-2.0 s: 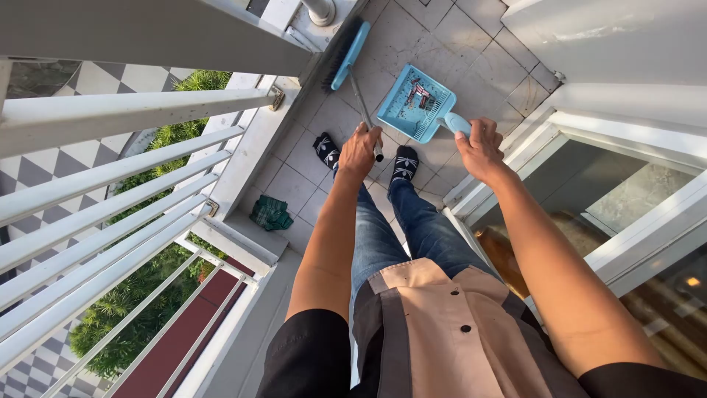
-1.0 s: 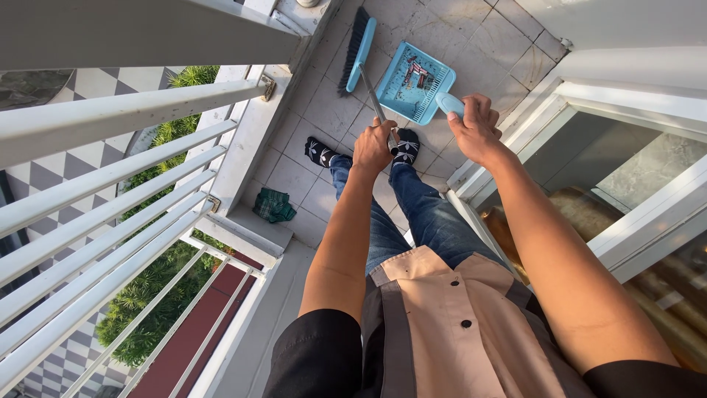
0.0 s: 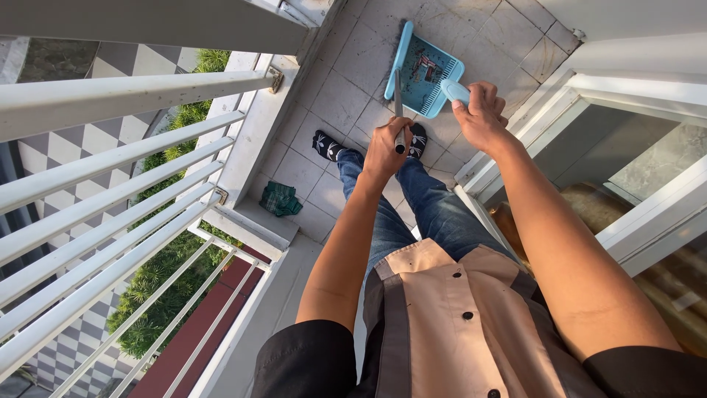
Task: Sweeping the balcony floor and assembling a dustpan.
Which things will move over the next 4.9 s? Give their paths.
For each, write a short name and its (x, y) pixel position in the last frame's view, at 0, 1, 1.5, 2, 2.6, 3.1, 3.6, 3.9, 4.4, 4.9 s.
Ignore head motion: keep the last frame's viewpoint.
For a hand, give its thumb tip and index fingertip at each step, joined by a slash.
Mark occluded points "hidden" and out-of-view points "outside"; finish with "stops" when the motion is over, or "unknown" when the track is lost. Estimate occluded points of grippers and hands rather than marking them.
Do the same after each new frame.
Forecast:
blue broom with metal handle: (399, 66) (352, 41) (367, 46) (385, 57) (398, 62) (404, 14) outside outside outside outside
blue long-handled dustpan: (428, 77) (425, 73) (426, 72) (425, 73) (425, 76) (436, 67) (438, 50) (440, 47) (436, 29) (437, 30)
left hand: (410, 129)/(411, 124) (377, 128)/(380, 116) (391, 132)/(394, 119) (407, 131)/(407, 124) (407, 123)/(409, 121) (404, 92)/(408, 90) (395, 75)/(399, 72) (390, 63)/(395, 57) (390, 54)/(395, 48) (391, 71)/(397, 67)
right hand: (454, 104)/(463, 93) (459, 99)/(469, 89) (451, 104)/(461, 92) (449, 103)/(459, 92) (457, 99)/(470, 87) (451, 109)/(463, 95) (464, 99)/(479, 92) (461, 92)/(472, 87) (454, 73)/(467, 68) (461, 69)/(472, 68)

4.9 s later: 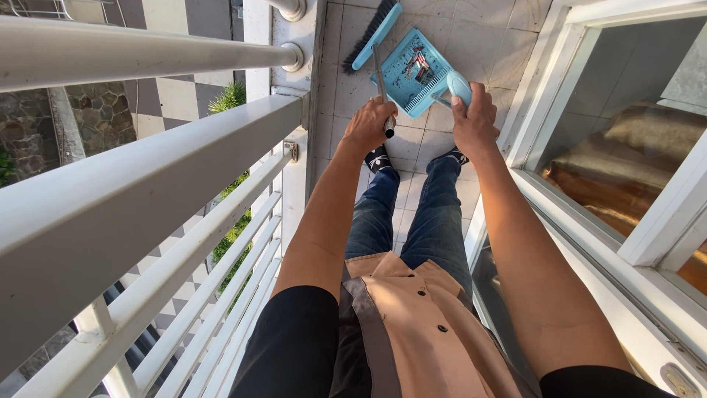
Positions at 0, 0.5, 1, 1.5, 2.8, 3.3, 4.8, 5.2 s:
blue broom with metal handle: (374, 41) (391, 62) (387, 53) (351, 28) (397, 62) (407, 94) (472, 40) outside
blue long-handled dustpan: (415, 73) (417, 78) (415, 78) (414, 76) (418, 83) (427, 94) (533, 61) (509, 36)
left hand: (389, 121)/(393, 116) (389, 143)/(400, 133) (387, 135)/(391, 130) (373, 116)/(378, 105) (402, 130)/(407, 126) (390, 144)/(395, 140) (448, 77)/(451, 66) (437, 8)/(441, 2)
right hand: (454, 97)/(464, 88) (452, 98)/(461, 89) (450, 100)/(459, 89) (450, 100)/(460, 90) (447, 99)/(457, 89) (456, 115)/(466, 104) (596, 76)/(589, 66) (576, 64)/(576, 54)

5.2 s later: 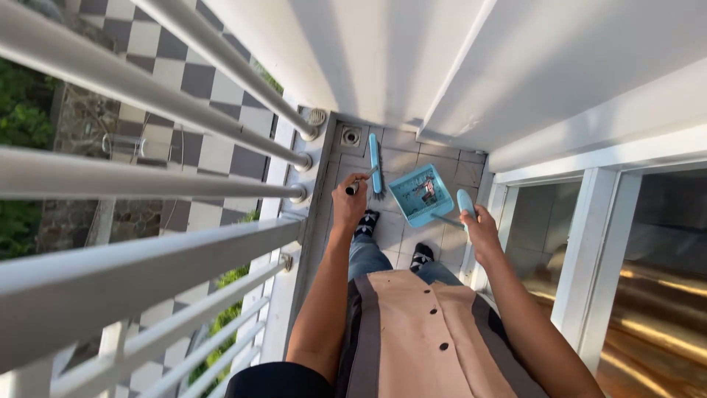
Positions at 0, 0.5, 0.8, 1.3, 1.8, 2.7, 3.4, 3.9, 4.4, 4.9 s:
blue broom with metal handle: (374, 167) (381, 137) (382, 129) (391, 136) (401, 141) (417, 152) (392, 133) (401, 141) (416, 154) (425, 167)
blue long-handled dustpan: (422, 195) (420, 182) (426, 169) (425, 163) (428, 163) (428, 167) (427, 163) (428, 163) (429, 168) (434, 183)
left hand: (363, 180)/(366, 178) (381, 169)/(384, 168) (381, 173)/(385, 171) (390, 183)/(393, 183) (401, 184)/(403, 184) (401, 182)/(404, 181) (395, 180)/(398, 177) (399, 190)/(403, 187) (408, 192)/(411, 191) (400, 192)/(404, 191)
right hand: (462, 213)/(464, 207) (445, 209)/(451, 204) (445, 200)/(453, 192) (450, 194)/(457, 186) (450, 192)/(457, 185) (453, 191)/(460, 184) (453, 188)/(459, 181) (450, 189)/(457, 181) (446, 191)/(454, 183) (451, 211)/(460, 203)

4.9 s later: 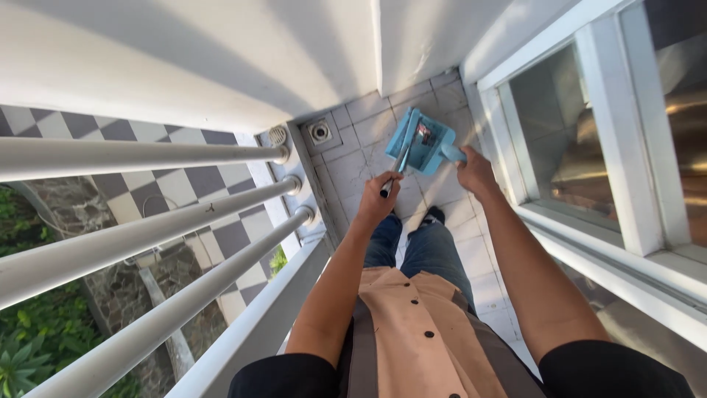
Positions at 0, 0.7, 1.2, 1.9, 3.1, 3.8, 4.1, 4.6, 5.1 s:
blue broom with metal handle: (408, 140) (441, 147) (455, 118) (453, 55) (466, 59) (471, 83) (474, 93) (478, 84) (463, 52)
blue long-handled dustpan: (424, 143) (461, 167) (477, 148) (480, 110) (491, 98) stops
left hand: (397, 180)/(400, 176) (435, 177)/(438, 173) (447, 155)/(452, 150) (435, 110)/(445, 109) (440, 125)/(443, 124) (445, 140)/(447, 139) (447, 146)/(448, 147) (444, 134)/(450, 132) (436, 125)/(440, 121)
right hand: (457, 161)/(461, 147) (503, 185)/(504, 173) (503, 185)/(508, 171) (498, 149)/(510, 138) (510, 139)/(524, 129) stops

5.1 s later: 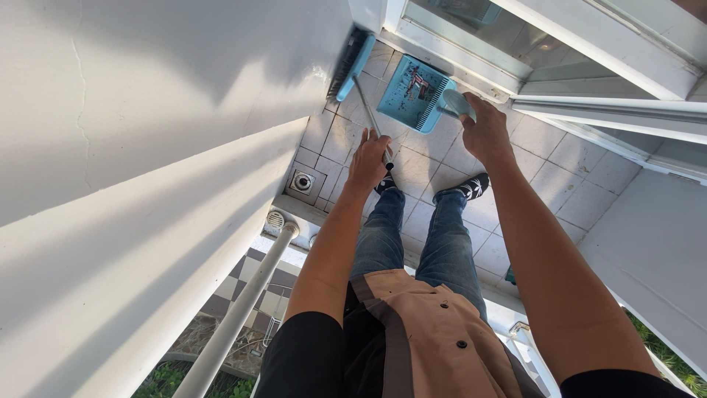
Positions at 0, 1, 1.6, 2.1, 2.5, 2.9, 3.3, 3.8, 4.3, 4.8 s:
blue broom with metal handle: (353, 71) (383, 84) (419, 117) (444, 182) (477, 221) (520, 236) (530, 230) (516, 187) (496, 124) (498, 122)
blue long-handled dustpan: (416, 94) (419, 93) (425, 103) (456, 146) (508, 184) (565, 208) (586, 220) (584, 204) (582, 171) (579, 162)
left hand: (389, 150)/(389, 142) (407, 149)/(408, 146) (409, 168)/(412, 165) (426, 205)/(427, 203) (471, 226)/(464, 224) (523, 239)/(508, 236) (535, 241)/(522, 240) (521, 207)/(512, 207) (502, 165)/(496, 161) (495, 162)/(490, 161)
right hand: (462, 116)/(465, 93) (462, 115)/(465, 91) (463, 128)/(467, 105) (515, 187)/(523, 170) (565, 223)/(572, 205) (604, 251)/(612, 229) (615, 265)/(624, 245) (603, 242)/(613, 225) (593, 210)/(601, 191) (606, 199)/(615, 179)

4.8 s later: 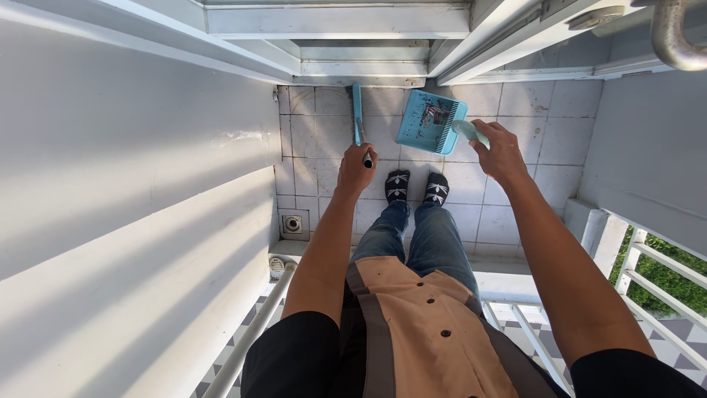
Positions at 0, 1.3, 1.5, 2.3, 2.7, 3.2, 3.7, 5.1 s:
blue broom with metal handle: (358, 118) (406, 127) (421, 131) (384, 126) (362, 117) (386, 121) (412, 127) (488, 169)
blue long-handled dustpan: (432, 123) (439, 131) (444, 134) (437, 132) (436, 126) (436, 125) (442, 129) (525, 187)
left hand: (373, 151)/(373, 152) (409, 167)/(407, 166) (415, 172)/(414, 170) (393, 164)/(391, 162) (393, 162)/(387, 158) (407, 168)/(403, 165) (413, 172)/(413, 170) (471, 195)/(471, 191)
right hand: (470, 144)/(470, 123) (472, 148)/(472, 127) (471, 149)/(471, 128) (469, 148)/(469, 126) (467, 143)/(470, 122) (468, 143)/(468, 122) (468, 145)/(467, 125) (564, 227)/(574, 213)

